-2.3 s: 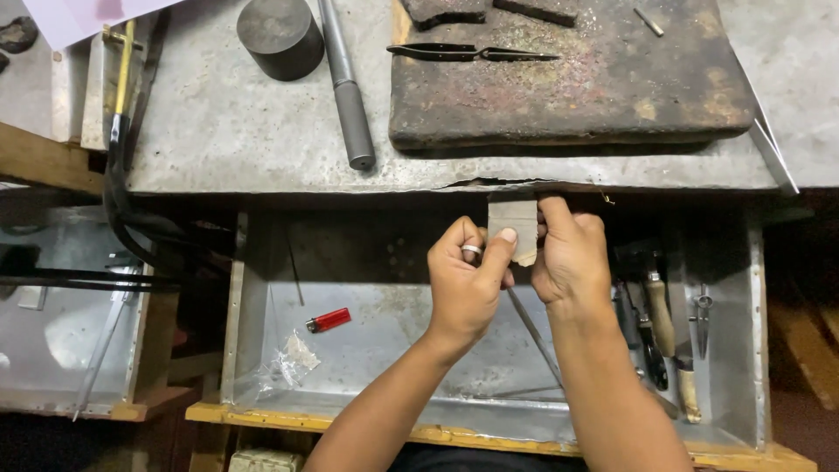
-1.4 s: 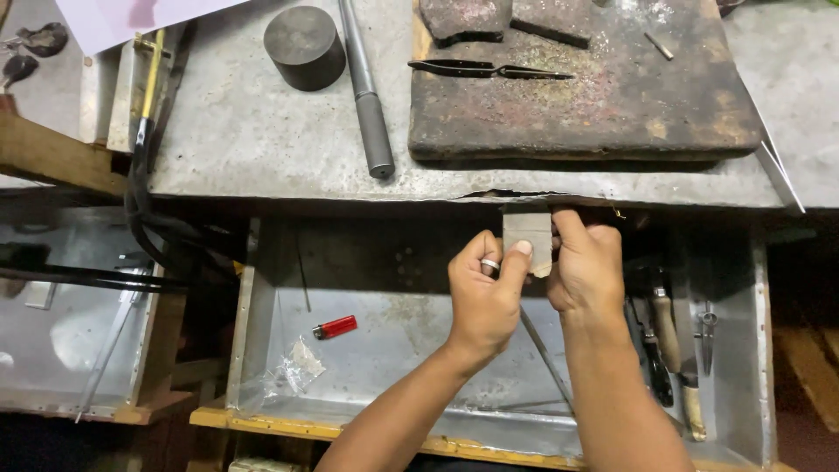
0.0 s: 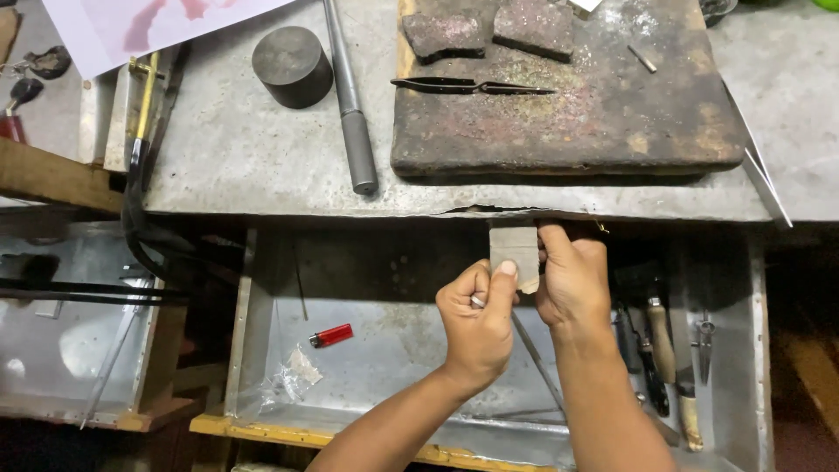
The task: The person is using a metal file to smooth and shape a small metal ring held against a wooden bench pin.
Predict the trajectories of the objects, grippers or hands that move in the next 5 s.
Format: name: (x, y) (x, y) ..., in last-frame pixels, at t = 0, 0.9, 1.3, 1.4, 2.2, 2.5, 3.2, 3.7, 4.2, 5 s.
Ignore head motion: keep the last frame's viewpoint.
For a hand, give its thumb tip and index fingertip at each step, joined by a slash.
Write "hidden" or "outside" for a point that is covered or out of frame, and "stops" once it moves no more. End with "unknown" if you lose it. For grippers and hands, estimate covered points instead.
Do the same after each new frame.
small silver ring: (477, 300) (471, 302) (472, 303) (475, 304) (461, 268) (476, 266) (475, 272) stops
left hand: (510, 265)/(482, 316) (508, 266)/(475, 318) (509, 267)/(477, 318) (510, 268)/(478, 320) (499, 248)/(460, 288) (511, 237)/(475, 281) (510, 238)/(478, 284) (511, 237)/(473, 283) stops

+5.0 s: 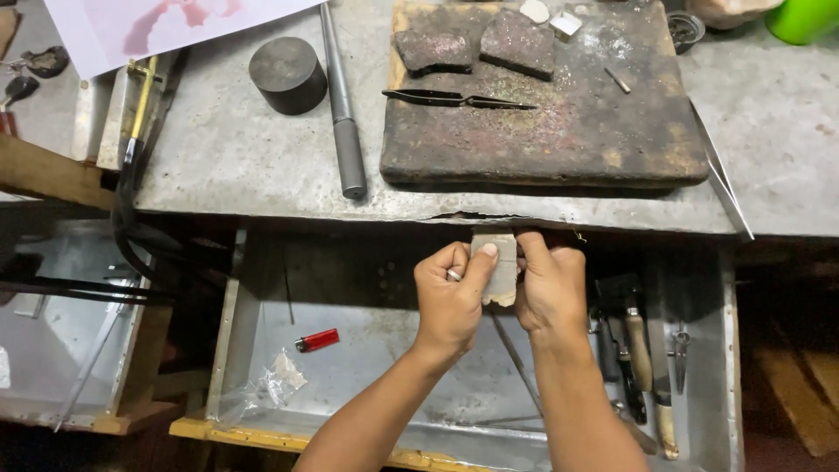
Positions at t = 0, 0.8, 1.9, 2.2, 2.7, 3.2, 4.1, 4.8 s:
wooden bench pin: (496, 266) (499, 265) (498, 266) (517, 302) (388, 285) (367, 287) (450, 297) (495, 313)
small silver ring: (454, 274) (456, 281) (455, 288) (476, 337) (362, 335) (345, 322) hidden (424, 333)
thin metal nail: hidden hidden hidden hidden hidden (507, 255) (504, 256) (488, 270)
left hand: (492, 246)/(452, 288) (497, 251)/(455, 294) (499, 256)/(455, 302) (517, 310)/(478, 351) (396, 299)/(360, 343) (370, 289)/(347, 333) (446, 325)/(414, 359) (473, 349)/(426, 344)
right hand: (514, 234)/(514, 247) (519, 238)/(521, 243) (517, 238)/(518, 246) (526, 239)/(533, 272) (529, 236)/(535, 252) (510, 261)/(519, 261) (523, 275)/(508, 273) (514, 276)/(505, 277)

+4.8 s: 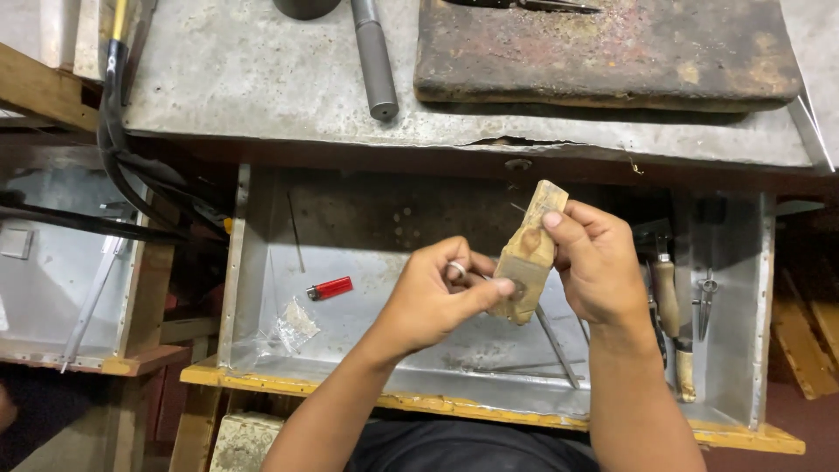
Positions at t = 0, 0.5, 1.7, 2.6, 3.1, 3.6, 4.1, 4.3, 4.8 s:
wooden bench pin: (530, 252) (533, 234) (534, 194) stops
small silver ring: (455, 270) (465, 260) (472, 198) (470, 199) (471, 198) (473, 203) (468, 208) (471, 207) hidden
thin metal nail: (519, 208) hidden hidden hidden hidden hidden hidden hidden (583, 114)
left hand: (509, 287)/(456, 283) (524, 265)/(465, 271) (521, 178)/(471, 208) (522, 178)/(468, 210) (522, 176)/(468, 208) (520, 177)/(469, 214) (519, 187)/(467, 218) (521, 184)/(469, 218) (475, 134)/(459, 163)
right hand: (547, 214)/(537, 217) (586, 199)/(566, 194) (573, 184)/(569, 187) (569, 179)/(572, 189) (567, 176)/(566, 183) (569, 172)/(568, 177) (575, 183)/(572, 181) (572, 179)/(568, 180) (628, 119)/(618, 123)

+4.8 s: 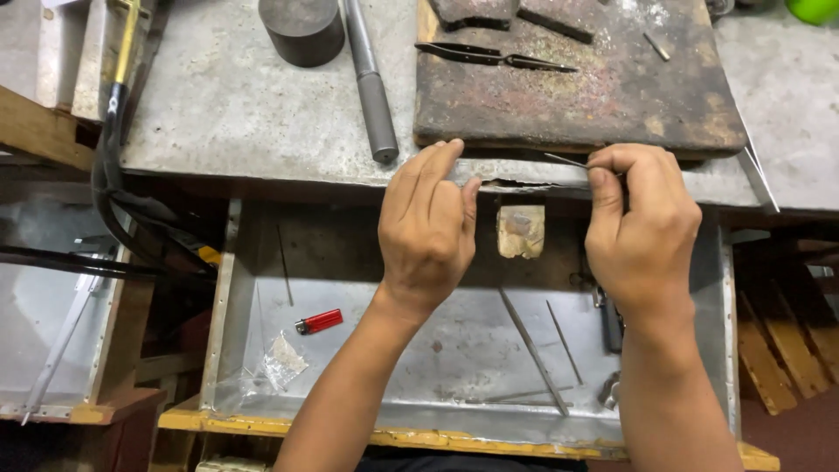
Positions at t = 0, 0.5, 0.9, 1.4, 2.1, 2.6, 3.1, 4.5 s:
thin metal nail: (566, 160) (554, 145) (543, 139) (525, 145) (528, 142) stops
left hand: (474, 181)/(458, 205) (466, 167)/(452, 186) (434, 223)/(424, 254) (422, 224)/(421, 237) (419, 226)/(419, 246) (433, 223)/(428, 239) (492, 249)/(449, 273) (452, 250)/(467, 266)
right hand: (606, 166)/(597, 170) (598, 145)/(586, 145) (612, 133)/(577, 136) (582, 133)/(558, 141) (537, 123)/(541, 125) (435, 335)/(433, 342) (498, 301)/(497, 301) (564, 234)/(561, 235)

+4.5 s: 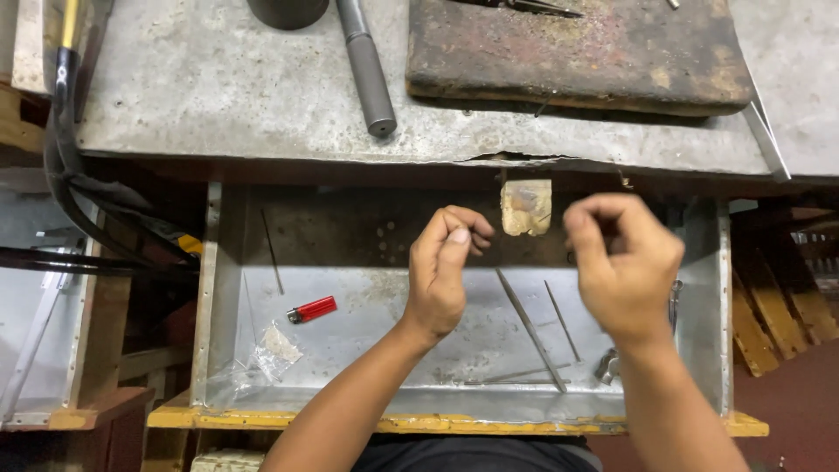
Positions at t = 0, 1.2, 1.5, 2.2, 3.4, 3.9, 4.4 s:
small silver ring: hidden (559, 253) (556, 263) (551, 272) (539, 256) (541, 247) (539, 246)
large flat metal file: (659, 341) (659, 341) (660, 311) (703, 320) (640, 271) (604, 280) (562, 276)
left hand: (460, 231)/(475, 249) (556, 263)/(557, 257) (557, 277)/(551, 269) (552, 291)/(546, 277) (540, 271)/(538, 263) (536, 262)/(532, 250) (525, 248)/(535, 246)
right hand: (578, 211)/(574, 212) (693, 304)/(692, 289) (665, 324)/(663, 283) (697, 389)/(710, 397) (623, 341)/(607, 323) (604, 352)/(616, 308) (573, 342)/(581, 311)

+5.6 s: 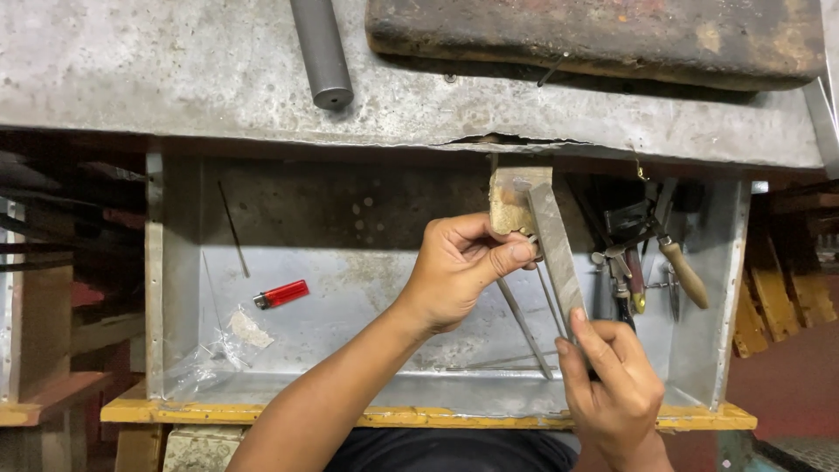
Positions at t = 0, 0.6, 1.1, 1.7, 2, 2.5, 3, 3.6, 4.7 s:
small silver ring: (535, 246) (541, 244) (534, 245) (537, 248) (522, 249) (535, 268) (539, 248) stops
large flat metal file: (560, 269) (609, 279) (559, 260) (573, 283) (573, 280) (595, 288) (570, 290) (564, 267) (592, 261)
left hand: (529, 252)/(527, 250) (528, 251)/(532, 244) (529, 247)/(526, 246) (530, 251)/(525, 248) (516, 257)/(512, 259) (527, 276)/(525, 275) (529, 256)/(525, 249) (537, 256)/(530, 253) (535, 247)/(528, 247)
right hand: (563, 337)/(576, 312) (604, 368)/(613, 308) (569, 333)/(577, 304) (577, 352)/(588, 328) (578, 362)/(591, 323) (593, 369)/(611, 334) (573, 360)/(586, 332) (567, 335)/(575, 309) (584, 322)/(598, 304)

